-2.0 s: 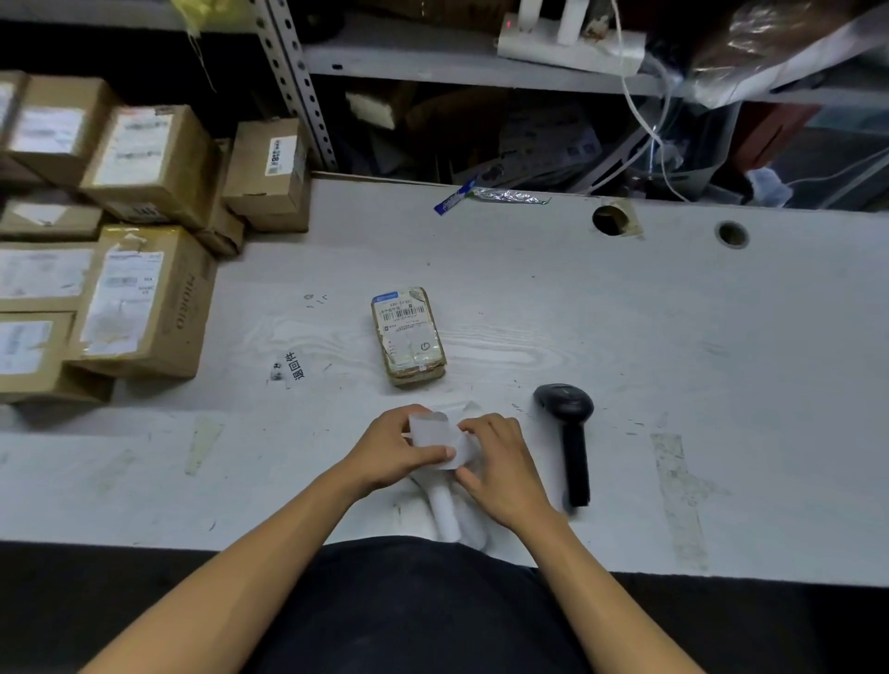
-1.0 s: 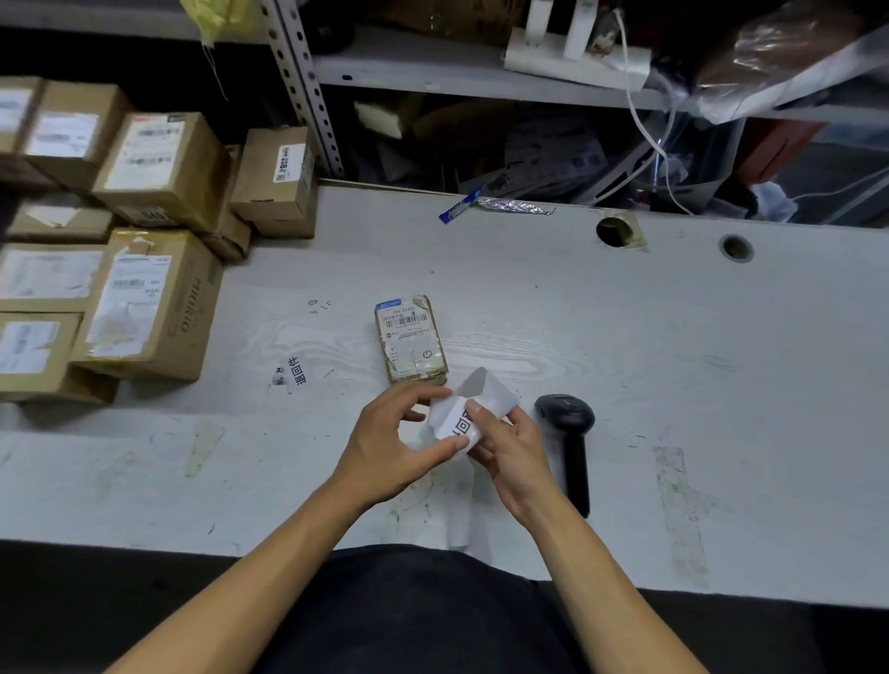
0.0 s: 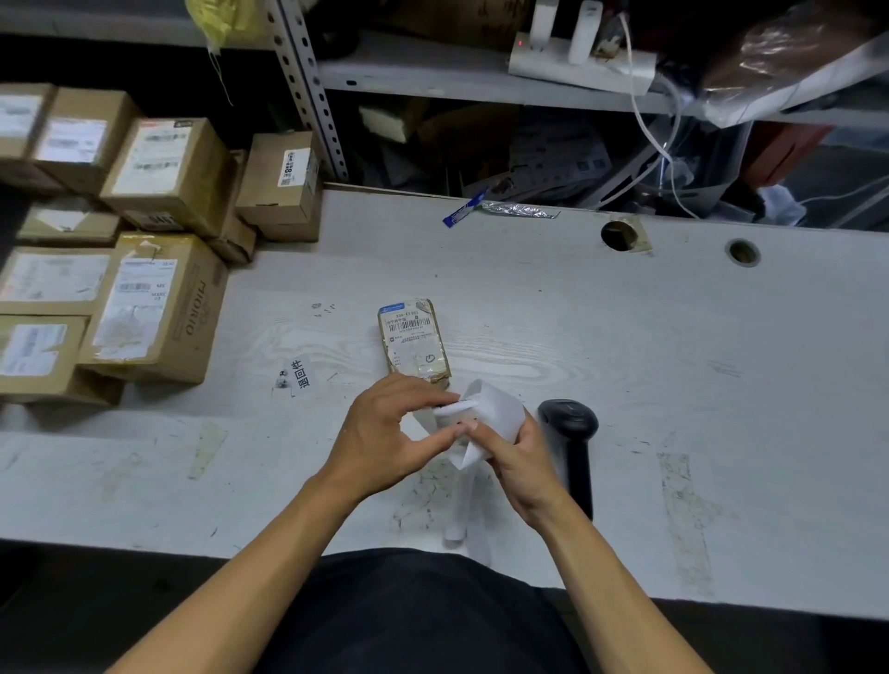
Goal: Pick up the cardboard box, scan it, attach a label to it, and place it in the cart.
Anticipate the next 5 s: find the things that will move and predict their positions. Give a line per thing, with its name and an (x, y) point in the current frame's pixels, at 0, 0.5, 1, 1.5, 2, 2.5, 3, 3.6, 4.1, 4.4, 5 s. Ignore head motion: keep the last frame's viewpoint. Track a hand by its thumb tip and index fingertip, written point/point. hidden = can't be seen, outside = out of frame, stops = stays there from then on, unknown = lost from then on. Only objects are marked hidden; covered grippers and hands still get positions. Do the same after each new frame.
small taped box with blue-marked shipping label: (414, 342) (414, 342) (414, 342) (414, 342) (414, 342) (457, 352) outside outside hidden hidden outside
white label backing strip: (478, 424) (468, 437) (484, 488) stops
white sticker with black Chinese characters: (463, 428) (456, 445) (412, 389) (407, 393) (419, 353) (458, 373) outside outside outside outside outside
left hand: (466, 425)/(456, 396) (434, 406)/(441, 415) (387, 387)/(395, 378) (415, 404)/(401, 361) (410, 354)/(392, 338) (425, 370)/(435, 335) outside outside outside outside outside
right hand: (463, 420)/(472, 396) (458, 430)/(464, 415) (459, 422)/(491, 395) (411, 386)/(416, 381) (427, 353)/(437, 351) (483, 392)/(482, 371) outside outside outside outside outside

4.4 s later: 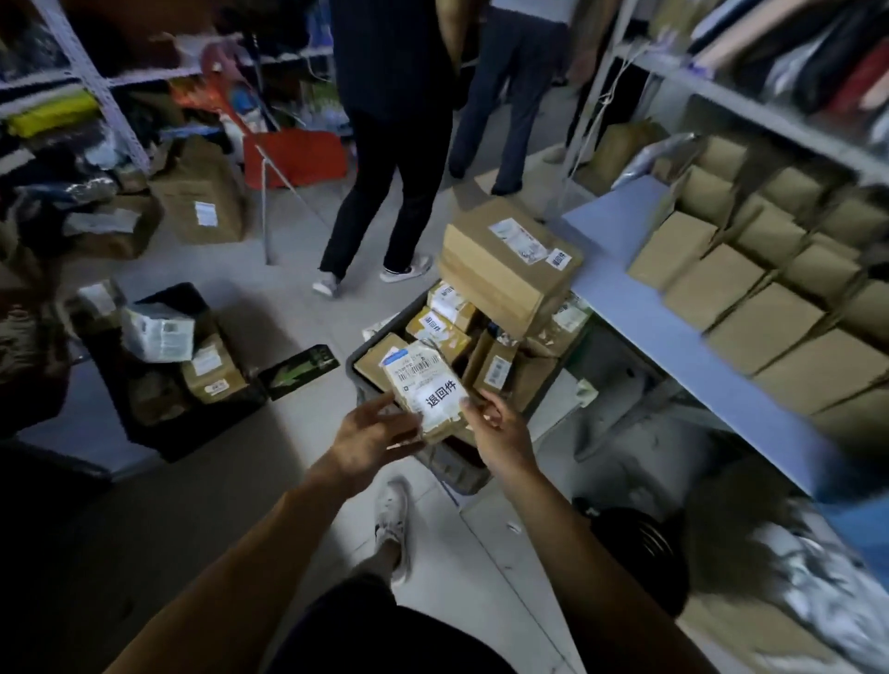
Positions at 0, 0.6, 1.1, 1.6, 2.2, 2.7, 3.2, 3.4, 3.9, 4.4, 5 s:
small taped box with blue-marked shipping label: (424, 389) (436, 292) (438, 279) (443, 298) hidden hidden hidden hidden hidden hidden hidden
white sticker with black Chinese characters: (439, 395) (446, 312) (449, 305) hidden hidden hidden hidden hidden hidden hidden hidden
left hand: (421, 422)/(408, 397) (433, 330)/(432, 320) (423, 329)/(423, 322) (188, 509)/(152, 504) unknown
right hand: (462, 398)/(466, 395) (454, 324)/(454, 331) (437, 321)/(437, 319) (244, 447)/(215, 431) unknown

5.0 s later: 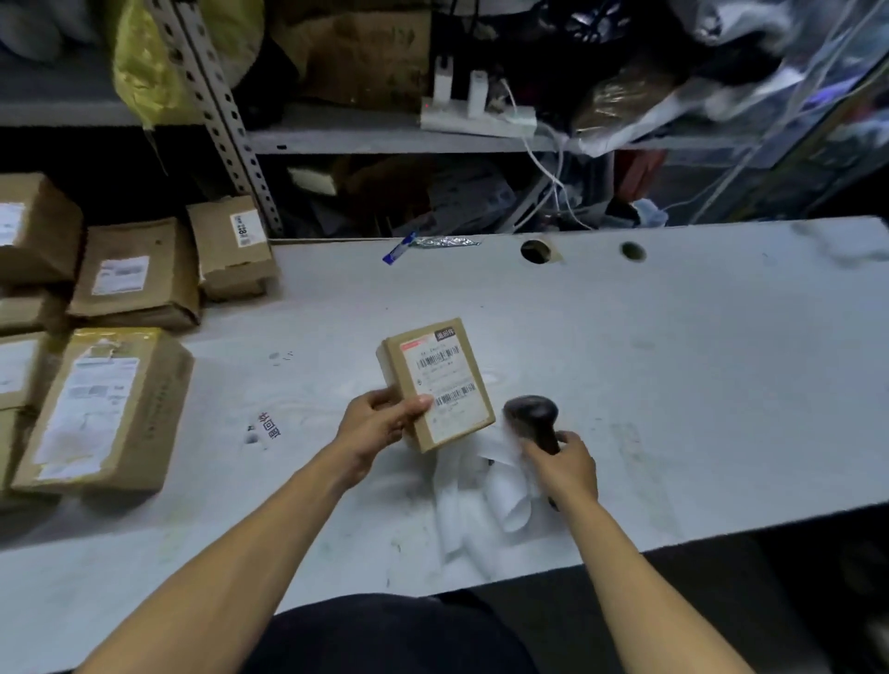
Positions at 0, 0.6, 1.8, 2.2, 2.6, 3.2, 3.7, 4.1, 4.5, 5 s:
cardboard box with large white shipping label: (436, 384) (354, 362) (346, 366) stops
black handheld barcode scanner: (538, 432) (439, 375) (557, 421) (560, 423) (563, 431) stops
white label backing strip: (482, 493) (482, 493) (482, 493) (486, 503) (465, 466) (469, 439) (466, 446) (458, 434) (438, 416) (438, 417)
white sticker with black Chinese characters: hidden hidden hidden hidden hidden (457, 421) (457, 417) (441, 406) (452, 399) (444, 394)
left hand: (430, 401)/(419, 394) (352, 376)/(326, 371) (350, 381)/(308, 364) (479, 469)/(485, 409) (444, 437)/(446, 402) (473, 459)/(462, 401) (464, 440)/(456, 407) (458, 429)/(440, 380) (466, 425)/(453, 355) (455, 419)/(439, 390)
right hand: (523, 443)/(550, 437) (410, 372)/(420, 400) (541, 404)/(545, 434) (549, 433)/(573, 420) (482, 470)/(486, 466) (476, 432)/(450, 434) (459, 444)/(437, 439) (477, 415)/(484, 407) (448, 389)/(435, 398) (456, 389)/(438, 390)

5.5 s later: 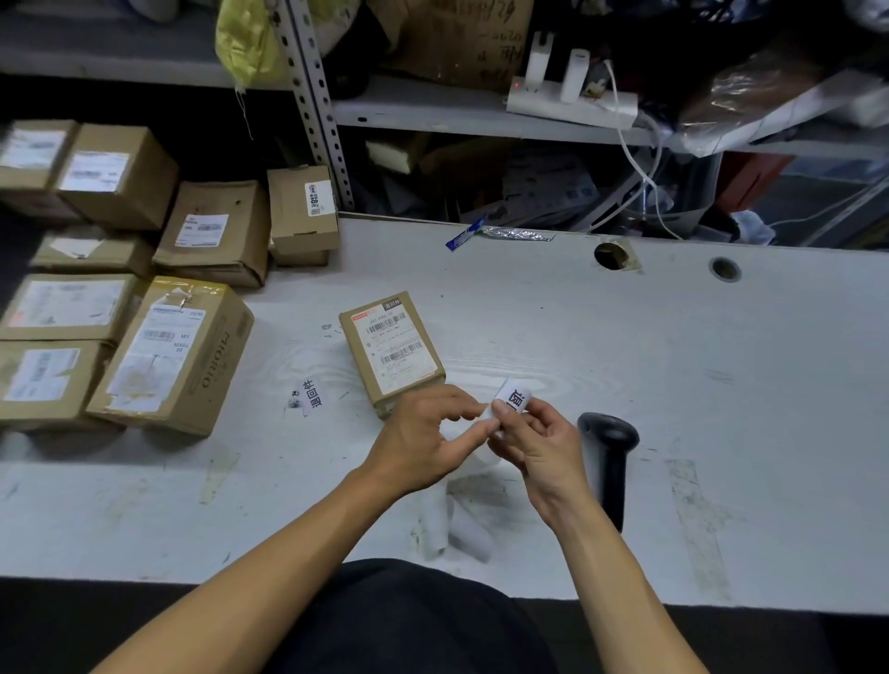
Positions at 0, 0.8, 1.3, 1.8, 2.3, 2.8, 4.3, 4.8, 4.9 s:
cardboard box with large white shipping label: (392, 353) (392, 353) (392, 353) (395, 355) (595, 491) outside hidden hidden hidden
white label backing strip: (493, 417) (457, 502) stops
white sticker with black Chinese characters: (511, 400) (432, 411) (390, 364) (380, 369) (580, 555) outside hidden hidden hidden
left hand: (494, 419)/(492, 414) (415, 411)/(426, 401) (398, 381)/(381, 361) (375, 382)/(373, 362) (547, 488)/(576, 455) outside outside outside unknown
right hand: (497, 405)/(501, 397) (478, 398)/(467, 393) (415, 378)/(422, 380) (438, 382)/(415, 366) (619, 558)/(629, 524) outside unknown

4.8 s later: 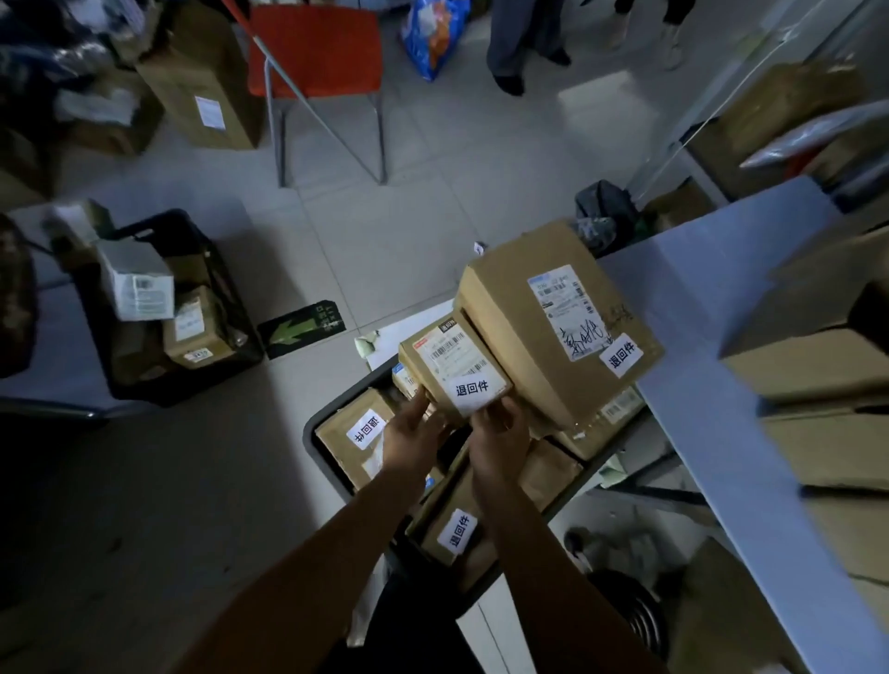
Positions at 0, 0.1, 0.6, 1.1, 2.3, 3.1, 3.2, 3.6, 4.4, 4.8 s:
cardboard box with large white shipping label: (456, 367) (455, 368) (439, 417) hidden hidden hidden hidden hidden hidden hidden
white sticker with black Chinese characters: (472, 388) (473, 389) (460, 428) hidden hidden hidden hidden hidden hidden hidden
left hand: (446, 416)/(445, 389) (445, 421)/(446, 389) (236, 522)/(236, 495) unknown
right hand: (472, 411)/(495, 399) (476, 410)/(491, 399) (308, 494)/(301, 499) outside unknown

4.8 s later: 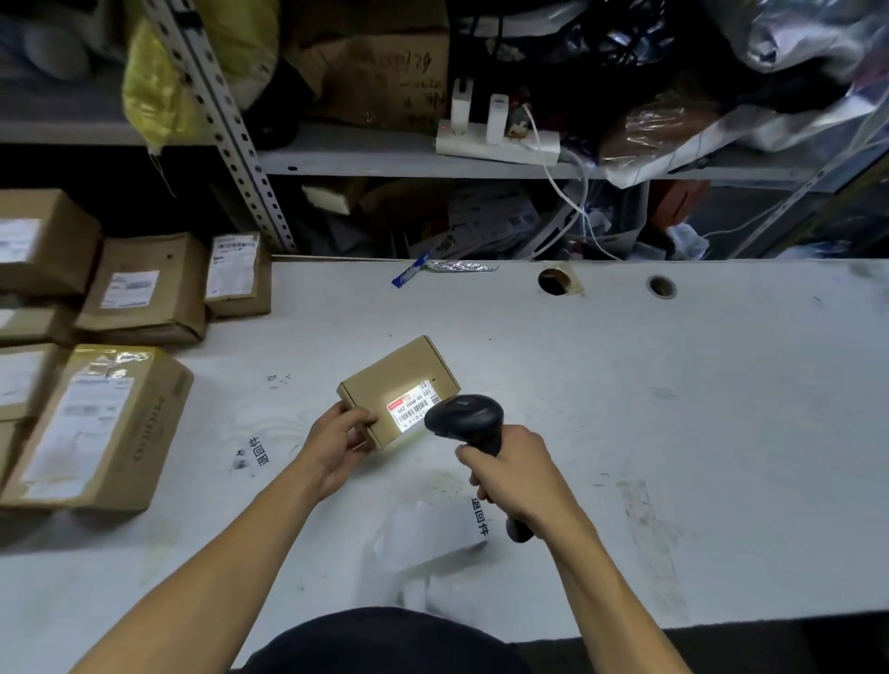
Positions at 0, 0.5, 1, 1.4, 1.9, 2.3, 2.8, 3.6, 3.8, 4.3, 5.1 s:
flat cardboard box with small barcode label: (399, 392) (384, 397) (408, 396) (408, 396) (408, 396) (408, 396) (408, 396) (408, 396) (408, 396) (416, 387) outside
black handheld barcode scanner: (482, 449) (524, 468) (563, 524) (560, 510) stops
white label backing strip: (424, 546) (424, 546) (456, 553) (462, 527) (477, 510) (483, 507) (420, 544) (407, 552) (407, 552) (407, 552) hidden
white sticker with black Chinese characters: (478, 517) (478, 517) (483, 527) (480, 508) (473, 499) (475, 504) (415, 456) (390, 432) (396, 407) (399, 388) outside
left hand: (372, 420)/(374, 402) (362, 421)/(342, 408) (498, 554)/(487, 488) (495, 537)/(484, 492) (483, 532)/(476, 491) (467, 501)/(470, 489) (392, 460)/(404, 457) (381, 428)/(377, 415) (387, 397)/(385, 383) (379, 376)/(392, 368) outside
right hand: (470, 453)/(475, 470) (508, 469)/(511, 483) (549, 517)/(556, 540) (524, 532)/(524, 514) (489, 494)/(479, 475) (482, 488)/(486, 471) (448, 507)/(463, 485) (390, 438)/(393, 428) (395, 398)/(399, 411) (419, 419)/(427, 409) outside

